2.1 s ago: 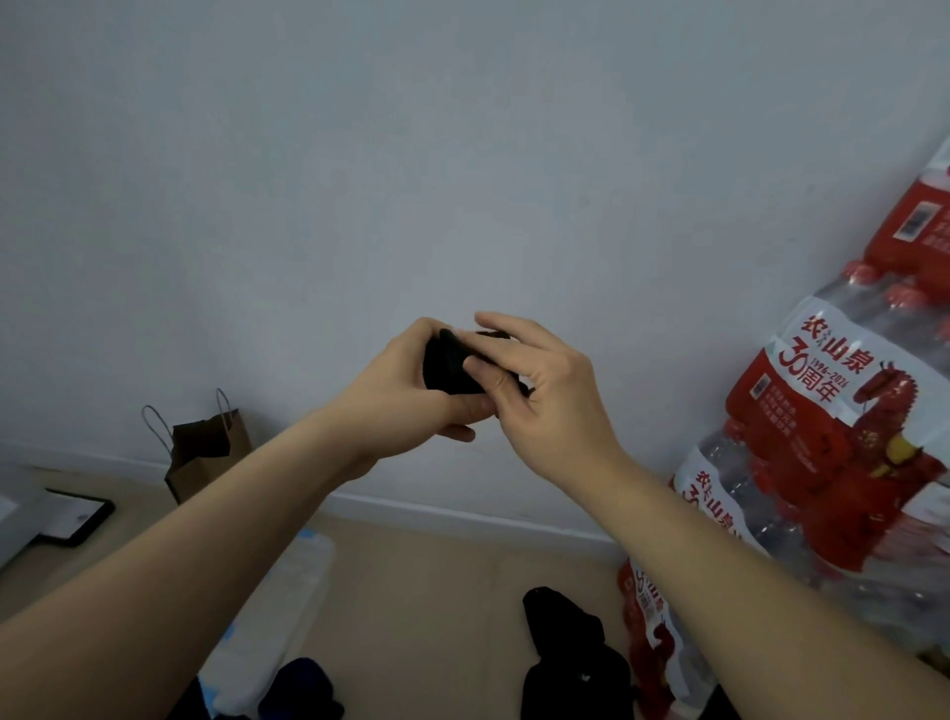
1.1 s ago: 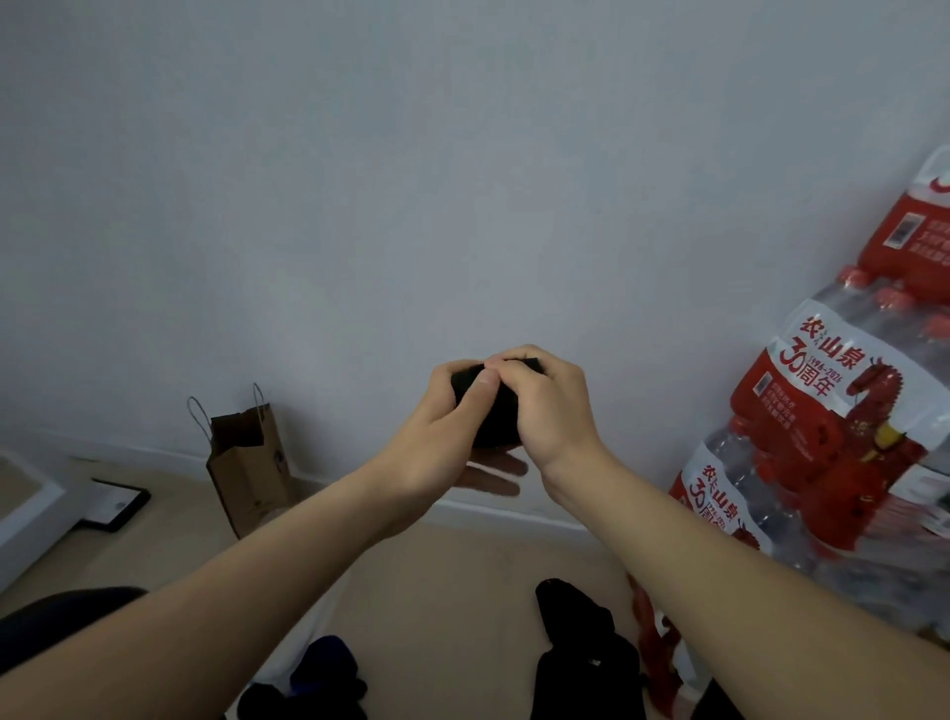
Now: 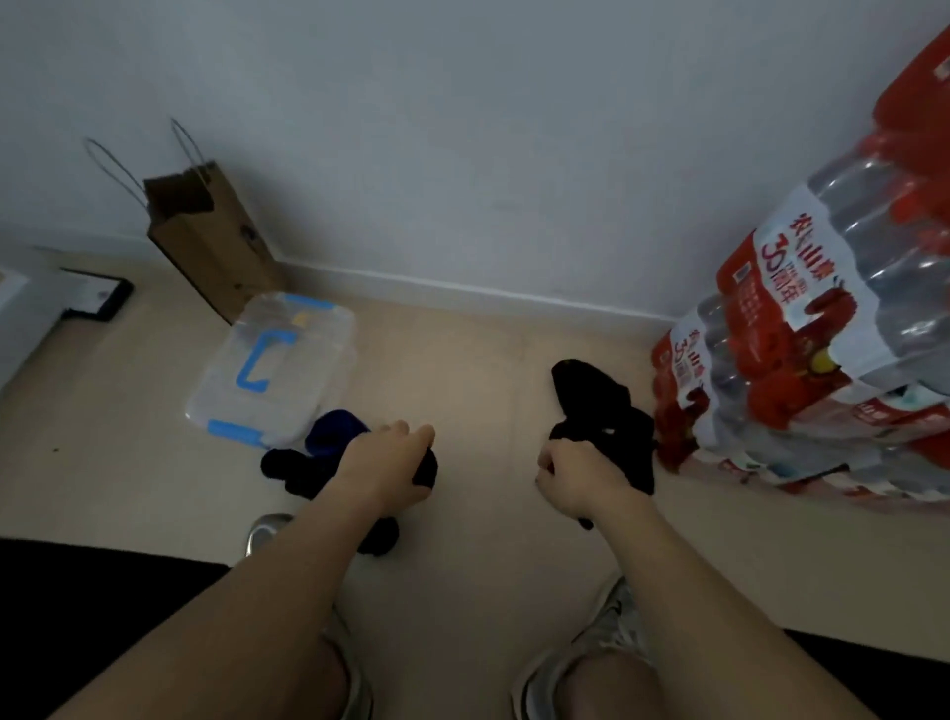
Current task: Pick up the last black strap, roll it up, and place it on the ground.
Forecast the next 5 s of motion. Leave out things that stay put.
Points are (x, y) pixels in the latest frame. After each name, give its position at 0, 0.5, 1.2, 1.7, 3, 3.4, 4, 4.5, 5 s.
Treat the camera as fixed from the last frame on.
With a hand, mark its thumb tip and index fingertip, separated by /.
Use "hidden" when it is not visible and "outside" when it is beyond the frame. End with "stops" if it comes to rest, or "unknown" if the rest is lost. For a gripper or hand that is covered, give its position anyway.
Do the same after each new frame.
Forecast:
long black strap with white logo: (603, 428) (588, 444) (533, 542) (576, 594) (525, 535) (578, 529) (585, 553) (546, 543) (522, 553)
left hand: (429, 482)/(422, 447) (416, 453)/(425, 427) (550, 552)/(522, 488) (489, 517)/(468, 544) (540, 487)/(526, 517) (498, 589)/(519, 510) (561, 569)/(548, 550) (512, 527)/(514, 523) (533, 524)/(513, 506)
right hand: (547, 469)/(556, 478) (571, 475)/(601, 455) (530, 508)/(533, 525) (598, 489)/(600, 553) (546, 563)/(536, 528) (620, 447)/(599, 442) (597, 465)/(606, 478) (593, 548)/(595, 533) (546, 528)/(543, 521)

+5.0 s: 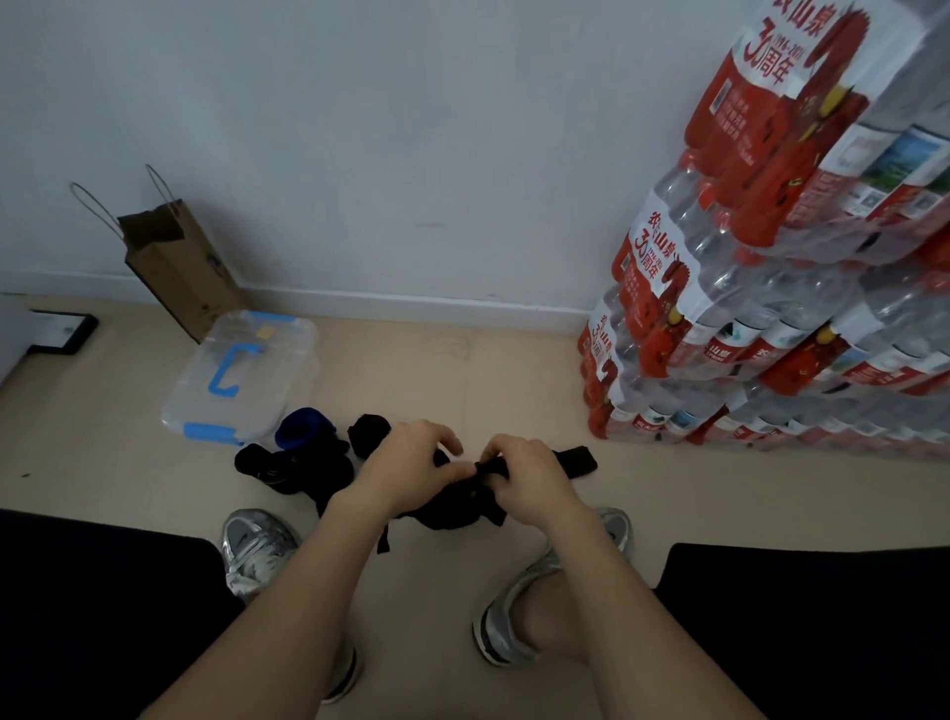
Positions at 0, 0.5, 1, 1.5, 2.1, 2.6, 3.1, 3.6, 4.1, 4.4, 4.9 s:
long black strap with white logo: (468, 493) (474, 476) (460, 491) (479, 490) (431, 483) (413, 484) (417, 470) (430, 448) (456, 477) stops
left hand: (473, 463)/(457, 454) (421, 425)/(447, 421) (437, 446)/(449, 476) (437, 459)/(438, 440) (439, 410)/(449, 422) (429, 434)/(440, 422) (431, 400)/(429, 418) (424, 389)/(439, 387) (455, 457)/(460, 453) (459, 440)/(444, 424) (462, 431)/(480, 455)
right hand: (487, 472)/(485, 468) (519, 469)/(497, 469) (513, 461)/(519, 476) (481, 435)/(502, 471) (430, 472)/(439, 435) (499, 480)/(490, 484) (548, 351)/(516, 380) (493, 429)/(514, 415) (477, 478)/(462, 468) (479, 455)/(451, 443) (468, 436)/(459, 456)

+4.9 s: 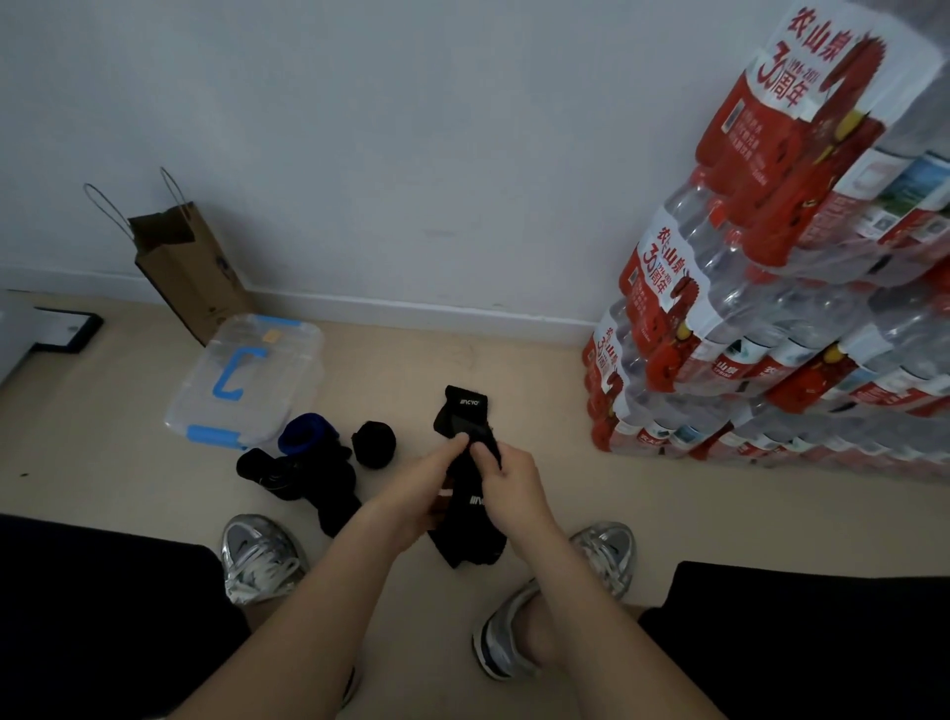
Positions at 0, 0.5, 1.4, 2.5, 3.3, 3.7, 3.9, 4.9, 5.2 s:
long black strap with white logo: (469, 487) (467, 507) (505, 476) (460, 474) (477, 448) (476, 441) (479, 444) (467, 452) (466, 453)
left hand: (469, 442)/(486, 466) (459, 471)/(443, 457) (455, 447)/(486, 432) (426, 471)/(427, 494) (472, 348)/(483, 328) (479, 356)/(478, 348) (477, 349)/(461, 365) (469, 372)/(480, 373) (469, 375)/(480, 385)
right hand: (474, 446)/(465, 466) (458, 507)/(460, 521) (493, 450)/(482, 464) (497, 379)/(490, 357) (505, 344)/(501, 326) (500, 358)/(503, 346) (493, 369)/(497, 359) (490, 387)/(489, 360) (486, 389)/(487, 366)

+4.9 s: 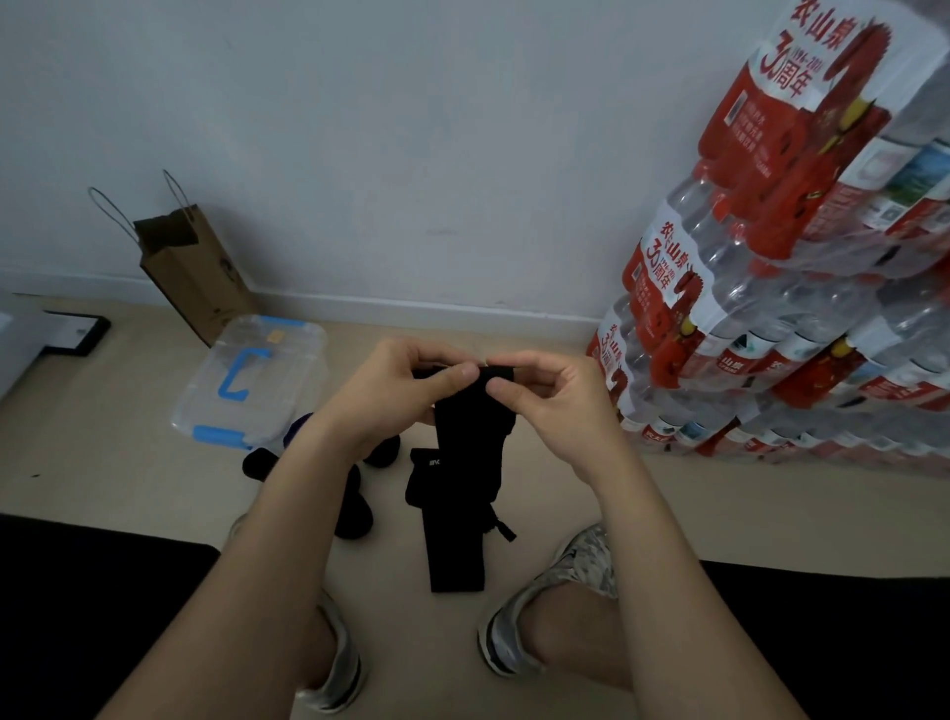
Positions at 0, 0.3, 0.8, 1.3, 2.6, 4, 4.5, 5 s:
long black strap with white logo: (469, 450) (468, 451) (470, 454) (467, 454) (468, 453) (469, 426) (449, 408) (456, 416)
left hand: (470, 370)/(481, 371) (470, 373)/(481, 383) (464, 389)/(476, 379) (470, 394)/(474, 376) (471, 395)/(481, 391) (471, 393)/(473, 377) (448, 373)/(443, 351) (461, 376)/(459, 359)
right hand: (491, 385)/(490, 358) (488, 387)/(488, 364) (485, 389)/(490, 365) (486, 383)/(486, 362) (486, 412)/(496, 382) (499, 406)/(503, 373) (495, 426)/(501, 396) (470, 401)/(483, 400)

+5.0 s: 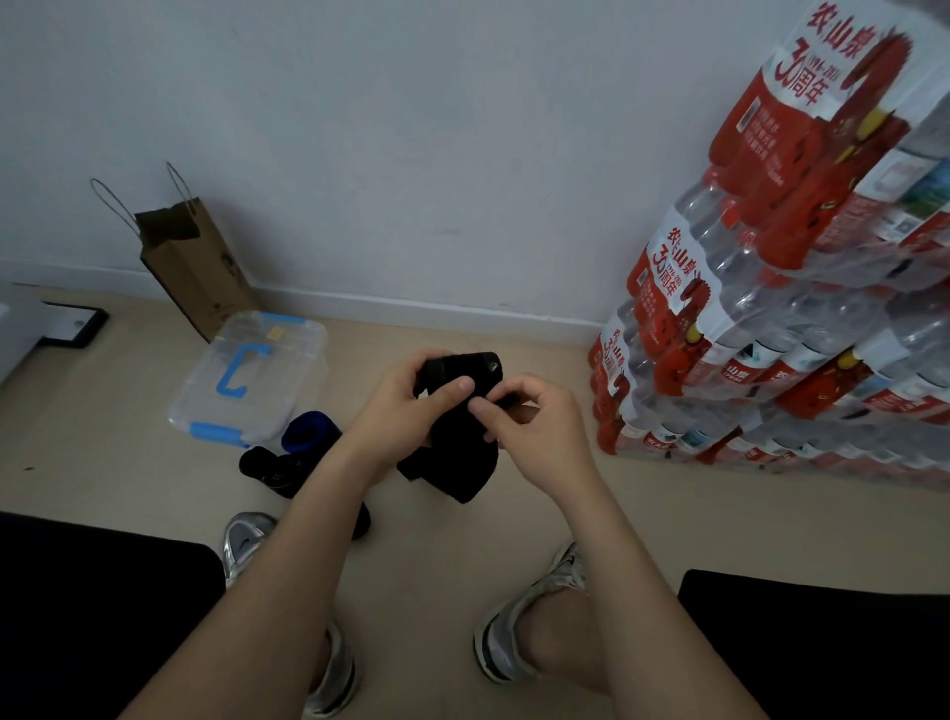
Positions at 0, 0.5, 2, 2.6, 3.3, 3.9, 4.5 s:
long black strap with white logo: (459, 420) (467, 419) (485, 343) (458, 172) (470, 124) (456, 108) (474, 125)
left hand: (465, 380)/(462, 362) (465, 398)/(478, 362) (498, 313)/(486, 289) (479, 77)/(471, 6) (450, 40)/(476, 20) (426, 20)/(464, 24) (454, 26)/(454, 51)
right hand: (473, 405)/(486, 404) (490, 406)/(486, 386) (511, 311)/(513, 266) (486, 59)/(445, 86) outside/(463, 45) (431, 43)/(461, 48) (476, 61)/(467, 84)

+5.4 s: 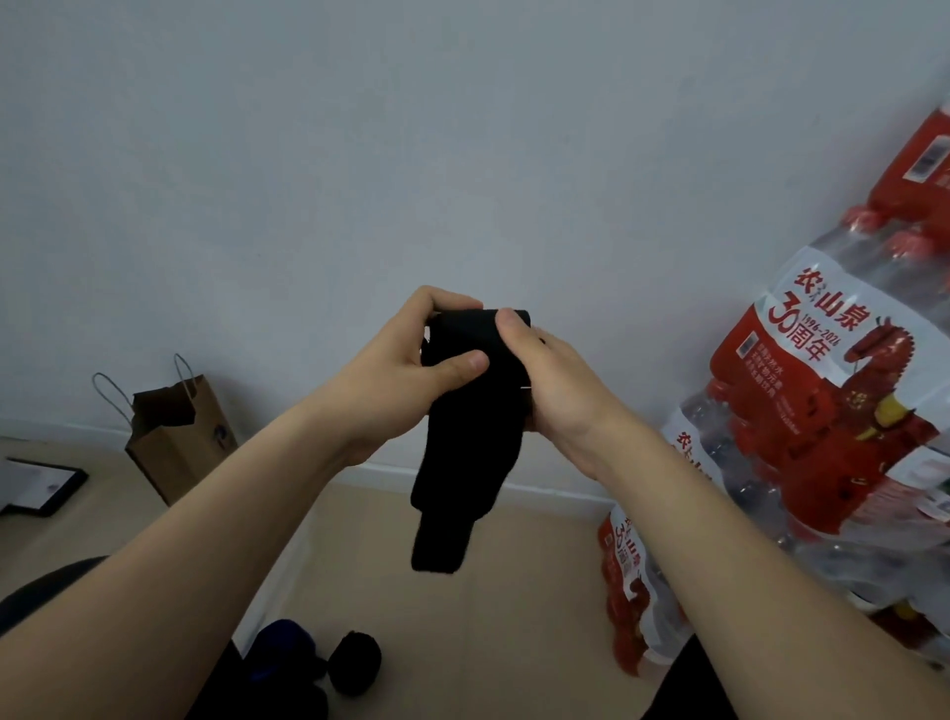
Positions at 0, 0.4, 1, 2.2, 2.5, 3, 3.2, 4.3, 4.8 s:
long black strap with white logo: (477, 393) (463, 384) (479, 370) (504, 363) (483, 354) (494, 380) (498, 380) (467, 453) (386, 639)
left hand: (478, 349)/(478, 316) (458, 333)/(466, 301) (441, 337)/(462, 326) (510, 419)/(487, 330) (512, 404)/(466, 312) (478, 354)/(465, 365) (492, 380)/(487, 346) (453, 437)/(437, 433) (390, 700)/(373, 639)
right hand: (498, 308)/(468, 338) (474, 354)/(499, 317) (478, 408)/(457, 370) (537, 314)/(517, 328) (471, 332)/(449, 345) (497, 317)/(496, 358) (495, 333)/(492, 353) (468, 403)/(419, 416) (365, 659)/(359, 566)

